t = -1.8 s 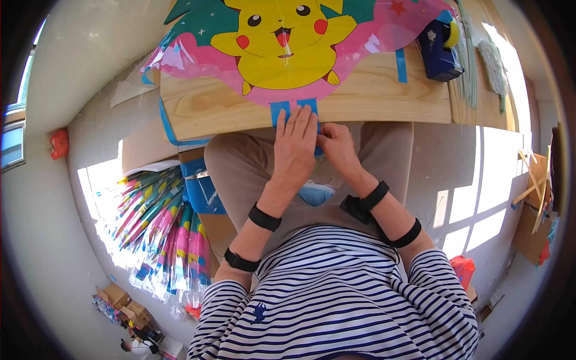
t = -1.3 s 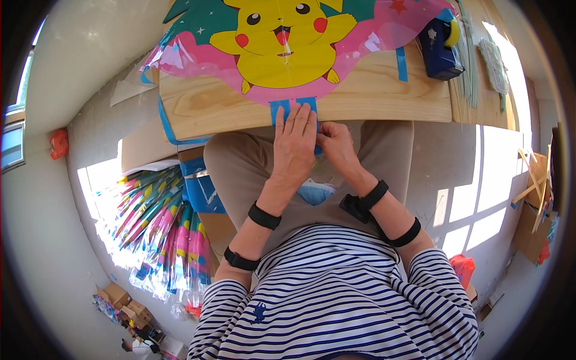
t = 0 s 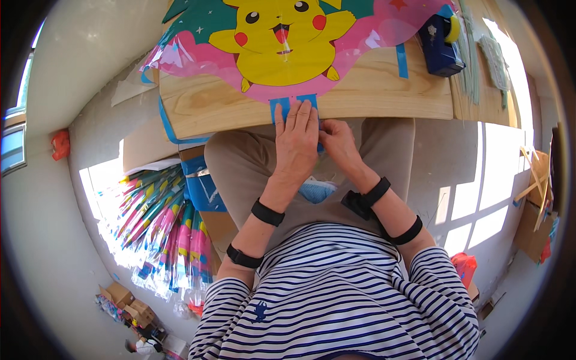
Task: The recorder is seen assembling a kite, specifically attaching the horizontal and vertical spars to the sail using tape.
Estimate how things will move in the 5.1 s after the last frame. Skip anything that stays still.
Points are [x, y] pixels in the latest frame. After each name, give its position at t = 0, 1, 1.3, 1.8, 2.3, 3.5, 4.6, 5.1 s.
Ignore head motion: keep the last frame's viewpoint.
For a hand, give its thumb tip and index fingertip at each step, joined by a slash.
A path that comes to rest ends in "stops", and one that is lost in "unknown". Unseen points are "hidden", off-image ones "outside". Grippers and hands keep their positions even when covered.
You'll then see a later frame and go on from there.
piece of clear tape: hidden hidden [450, 58] [445, 80] [443, 72] [288, 46] [292, 51] [292, 51]
left hand: [312, 132]/[313, 109] [300, 128]/[305, 108] [301, 129]/[305, 108] [299, 129]/[304, 108] [299, 129]/[304, 109] [315, 131]/[313, 109] [317, 131]/[313, 111] [319, 134]/[314, 110]
right hand: [313, 135]/[318, 136] [456, 52]/[456, 56] [455, 68]/[454, 69] [454, 85]/[443, 85] [444, 72]/[443, 75] [306, 80]/[308, 81] stops

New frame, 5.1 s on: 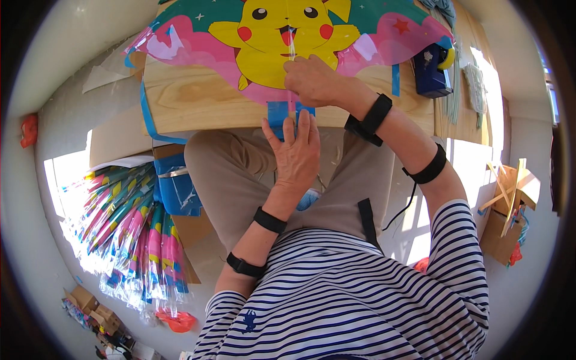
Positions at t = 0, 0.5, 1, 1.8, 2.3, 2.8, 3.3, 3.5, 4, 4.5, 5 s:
piece of clear tape: hidden hidden hidden hidden hidden hidden [433, 83] [430, 99] [427, 92] [428, 85] [297, 81]
left hand: [309, 141]/[308, 118] [308, 140]/[309, 118] [308, 139]/[309, 118] [305, 140]/[309, 117] [300, 139]/[303, 115] [292, 140]/[297, 114] [293, 141]/[297, 115] [293, 141]/[297, 115] [293, 141]/[297, 115] [298, 143]/[300, 116] [309, 144]/[310, 119]
right hand: [300, 89]/[300, 89] [304, 85]/[302, 85] [303, 86]/[301, 82] [295, 81]/[305, 75] [444, 81]/[445, 84] [442, 75]/[441, 81] [438, 96]/[432, 95] [436, 106]/[429, 103] [428, 95]/[427, 94] [429, 89]/[428, 93] [313, 87]/[315, 87]

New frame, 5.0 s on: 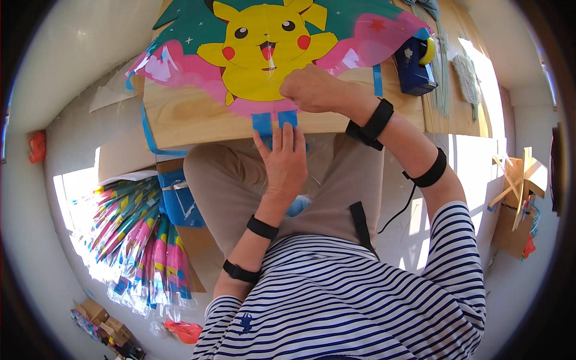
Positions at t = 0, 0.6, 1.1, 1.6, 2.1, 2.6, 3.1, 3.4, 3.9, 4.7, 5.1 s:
Pikachu kite with blue ribbon tails: [266, 46] [268, 49] [267, 49] [267, 49] [267, 49] [268, 48] [266, 44] [269, 46] [270, 47] [277, 80] [263, 109]
piece of clear tape: [281, 93] [277, 105] [277, 105] [277, 105] [277, 105] hidden hidden hidden hidden hidden hidden
left hand: [298, 152]/[296, 128] [300, 151]/[298, 131] [301, 151]/[298, 130] [301, 149]/[298, 131] [301, 149]/[299, 131] [300, 149]/[298, 129] [298, 150]/[298, 130] [303, 159]/[303, 132] [274, 154]/[272, 134] [259, 152]/[257, 135] [218, 77]/[227, 68]
right hand: [296, 97]/[298, 96] [291, 104]/[288, 106] [292, 103]/[289, 104] [293, 103]/[289, 105] [294, 99]/[294, 97] [295, 106]/[300, 99] [286, 102]/[294, 98] [280, 99]/[289, 94] [275, 75]/[277, 73] [298, 109]/[300, 107] [323, 139]/[321, 136]

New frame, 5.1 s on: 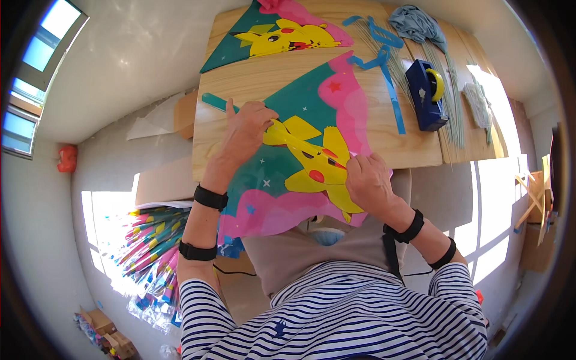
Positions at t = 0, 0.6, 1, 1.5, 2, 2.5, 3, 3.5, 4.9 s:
Pikachu kite with blue ribbon tails: [304, 151] [308, 168] [312, 211] [316, 238] [317, 239] [324, 241] [326, 229] [322, 195] [314, 187]
left hand: [266, 123]/[274, 116] [266, 143]/[266, 142] [320, 155]/[330, 147] [180, 165]/[140, 88] [160, 161]/[134, 111] [145, 135]/[123, 108] [143, 124]/[121, 81] [150, 96]/[157, 51] [191, 125]/[193, 131]
right hand: [354, 176]/[353, 173] [378, 171]/[380, 166] [348, 162]/[349, 155] [373, 184]/[378, 185] [376, 187]/[381, 190] [383, 185]/[390, 186] [381, 176]/[387, 176] [378, 168]/[384, 167] [378, 167]/[377, 141]

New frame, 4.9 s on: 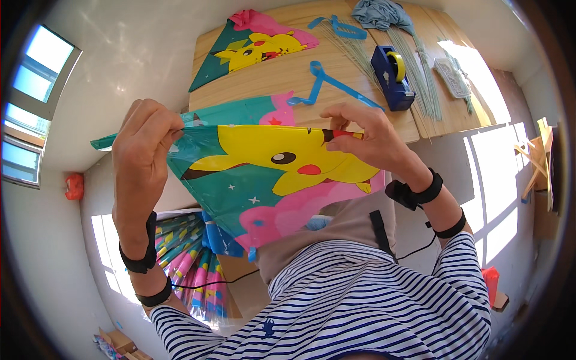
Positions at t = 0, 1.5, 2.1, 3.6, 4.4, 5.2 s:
Pikachu kite with blue ribbon tails: [265, 162] [227, 8] [278, 99] [285, 114] [280, 119] [285, 116]
left hand: [173, 127]/[173, 130] [107, 12]/[105, 9] [242, 144]/[242, 142] [247, 184]/[236, 163] [266, 184]/[259, 157] [292, 157]/[294, 146]
right hand: [331, 144]/[324, 121] outside [396, 93]/[398, 82] [285, 176]/[274, 150] [279, 183]/[273, 152] [333, 152]/[342, 131]

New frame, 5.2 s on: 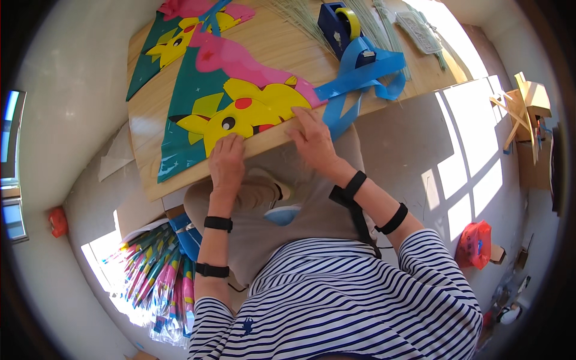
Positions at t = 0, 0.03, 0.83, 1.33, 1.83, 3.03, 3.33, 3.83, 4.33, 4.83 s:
left hand: [241, 150]/[240, 137] [240, 148]/[239, 137] [233, 144]/[234, 138] [233, 146]/[234, 138] [254, 142]/[242, 123] [195, 125]/[205, 119] [198, 125]/[206, 120] [197, 120]/[206, 115] [192, 126]/[201, 121] [197, 130]/[203, 126]
right hand: [286, 136]/[292, 109] [291, 127]/[301, 104] [330, 68]/[328, 67] [475, 51]/[471, 47] outside [279, 65]/[286, 64] [287, 87]/[288, 93] [313, 110]/[313, 103] [321, 99]/[318, 93] [324, 102]/[325, 95]

